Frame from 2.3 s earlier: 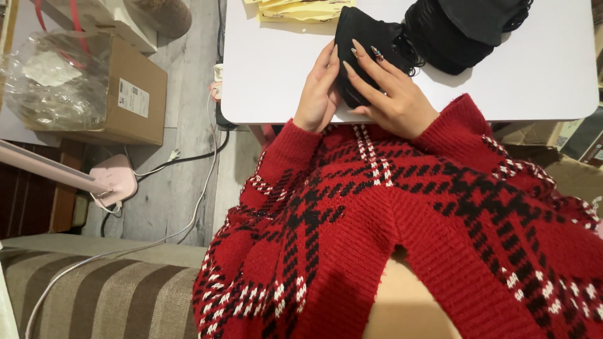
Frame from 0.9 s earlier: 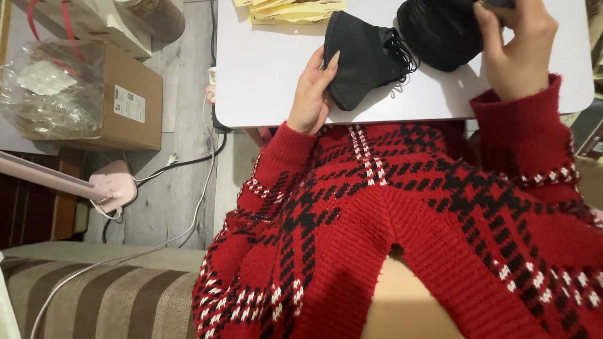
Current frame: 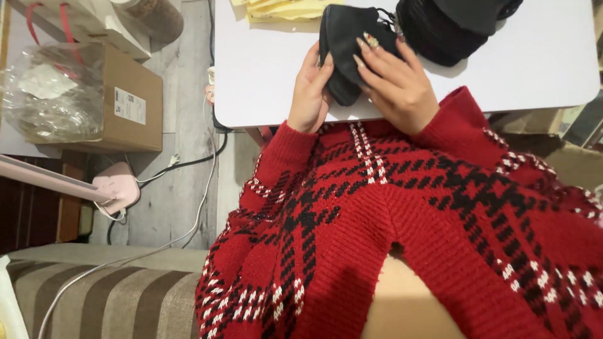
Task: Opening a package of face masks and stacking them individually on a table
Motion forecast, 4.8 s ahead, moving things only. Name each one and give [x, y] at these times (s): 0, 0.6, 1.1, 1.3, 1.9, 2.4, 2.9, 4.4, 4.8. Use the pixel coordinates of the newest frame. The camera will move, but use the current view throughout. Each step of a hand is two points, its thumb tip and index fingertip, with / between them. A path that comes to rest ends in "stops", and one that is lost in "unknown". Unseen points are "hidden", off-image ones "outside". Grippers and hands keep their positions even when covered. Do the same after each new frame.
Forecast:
black face mask: [471, 12] [471, 12] [471, 12] [471, 12] [472, 10] [470, 9] [474, 6] [362, 52] [364, 51]
right hand: [364, 82]/[359, 66] [356, 87]/[349, 70] [346, 93]/[346, 73] [352, 91]/[351, 69] [463, 14]/[470, 7] [461, 16]/[473, 6] [484, 1]/[482, 0] [352, 105]/[348, 79] [350, 106]/[348, 75]

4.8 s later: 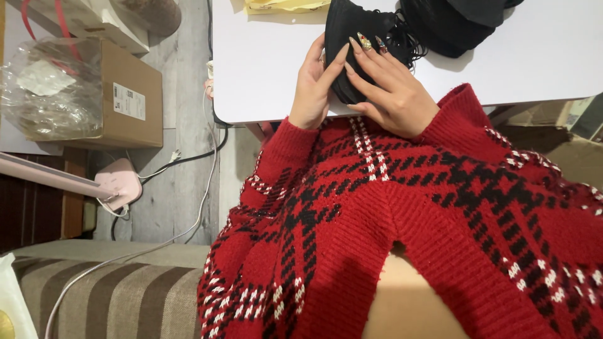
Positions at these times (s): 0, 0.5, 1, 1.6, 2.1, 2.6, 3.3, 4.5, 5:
black face mask: [479, 9] [480, 4] outside [462, 13] [371, 44] [369, 46] stops
right hand: [350, 103]/[347, 70] [457, 16]/[480, 0] outside/[503, 23] [481, 34]/[476, 5] [367, 73]/[349, 69] [363, 82]/[338, 78] [352, 118]/[347, 64] [370, 94]/[374, 55] outside

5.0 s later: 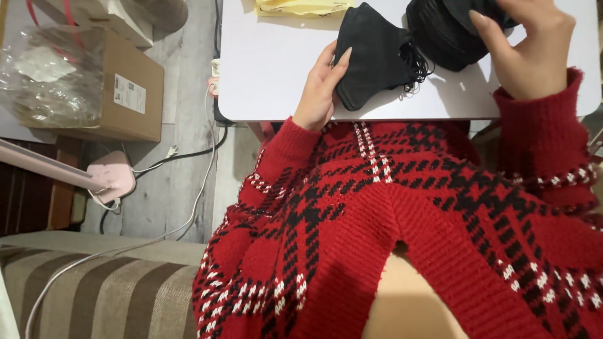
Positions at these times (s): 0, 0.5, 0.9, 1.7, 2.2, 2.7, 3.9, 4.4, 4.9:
black face mask: [482, 13] [481, 15] [485, 15] [484, 13] [382, 53] [374, 51] stops
black face mask: hidden hidden hidden hidden [479, 15] [479, 15] [479, 15] [484, 16] [492, 11]
right hand: [478, 10]/[487, 6] [442, 34]/[457, 5] [471, 19]/[470, 3] [482, 18]/[481, 7] [387, 71]/[365, 69] [363, 85]/[361, 61] [479, 18]/outside [472, 13]/[477, 2] [499, 5]/[488, 1]

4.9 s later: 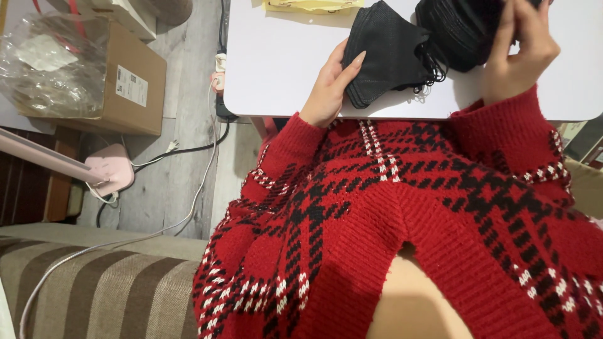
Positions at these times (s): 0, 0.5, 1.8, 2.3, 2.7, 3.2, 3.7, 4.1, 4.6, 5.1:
stack of black face masks: [383, 53] [384, 55] [373, 51] [374, 49] [401, 58] [402, 61] [401, 61] [372, 51] stops
black face mask: [504, 13] [503, 14] [376, 46] [376, 45] [403, 56] [404, 58] [403, 59] [373, 50] stops
black face mask: hidden hidden [498, 18] [498, 18] [498, 18] [498, 18] [498, 18] [497, 11] stops
left hand: [360, 59]/[364, 34] [360, 59]/[364, 35] [357, 60]/[348, 29] [363, 62]/[348, 30] [382, 89]/[385, 50] [381, 87]/[381, 58] [378, 89]/[377, 57] [354, 55]/[352, 41] [357, 59]/[359, 41] [353, 51]/[359, 36]
right hand: [511, 7]/[500, 2] [506, 5]/[509, 19] [371, 77]/[369, 52] [387, 77]/[384, 51] [404, 71]/[428, 33] [398, 79]/[441, 26] [412, 70]/[443, 24] [486, 8]/outside [494, 10]/outside [500, 18]/outside

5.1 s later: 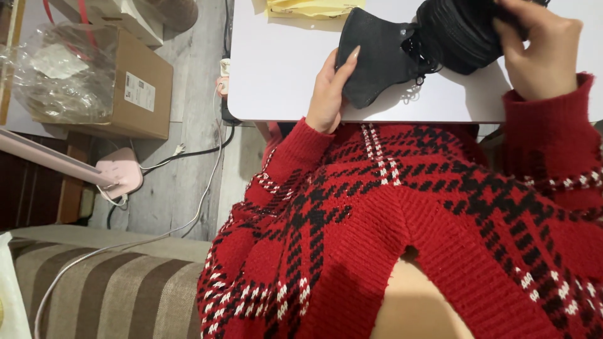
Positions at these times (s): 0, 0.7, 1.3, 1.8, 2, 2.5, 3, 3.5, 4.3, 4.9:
black face mask: [495, 13] [376, 47] [376, 49] [375, 49] [375, 49] [378, 54] [379, 54] [377, 53] hidden hidden
black face mask: hidden [489, 16] [489, 16] [489, 16] [489, 16] [489, 2] outside [490, 1] [383, 48] [378, 49]
right hand: [502, 20]/[498, 1] [385, 85]/[370, 70] [379, 84]/[369, 72] [364, 103]/[359, 76] [379, 92]/[372, 76] [497, 17]/outside [493, 22]/outside [505, 12]/[504, 2] [389, 83]/[370, 73] [372, 94]/[365, 79]

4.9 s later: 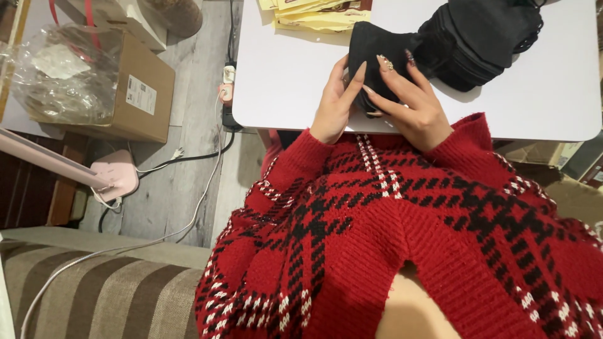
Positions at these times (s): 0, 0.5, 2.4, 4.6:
right hand: [374, 105]/[369, 91] [368, 116]/[374, 84] unknown

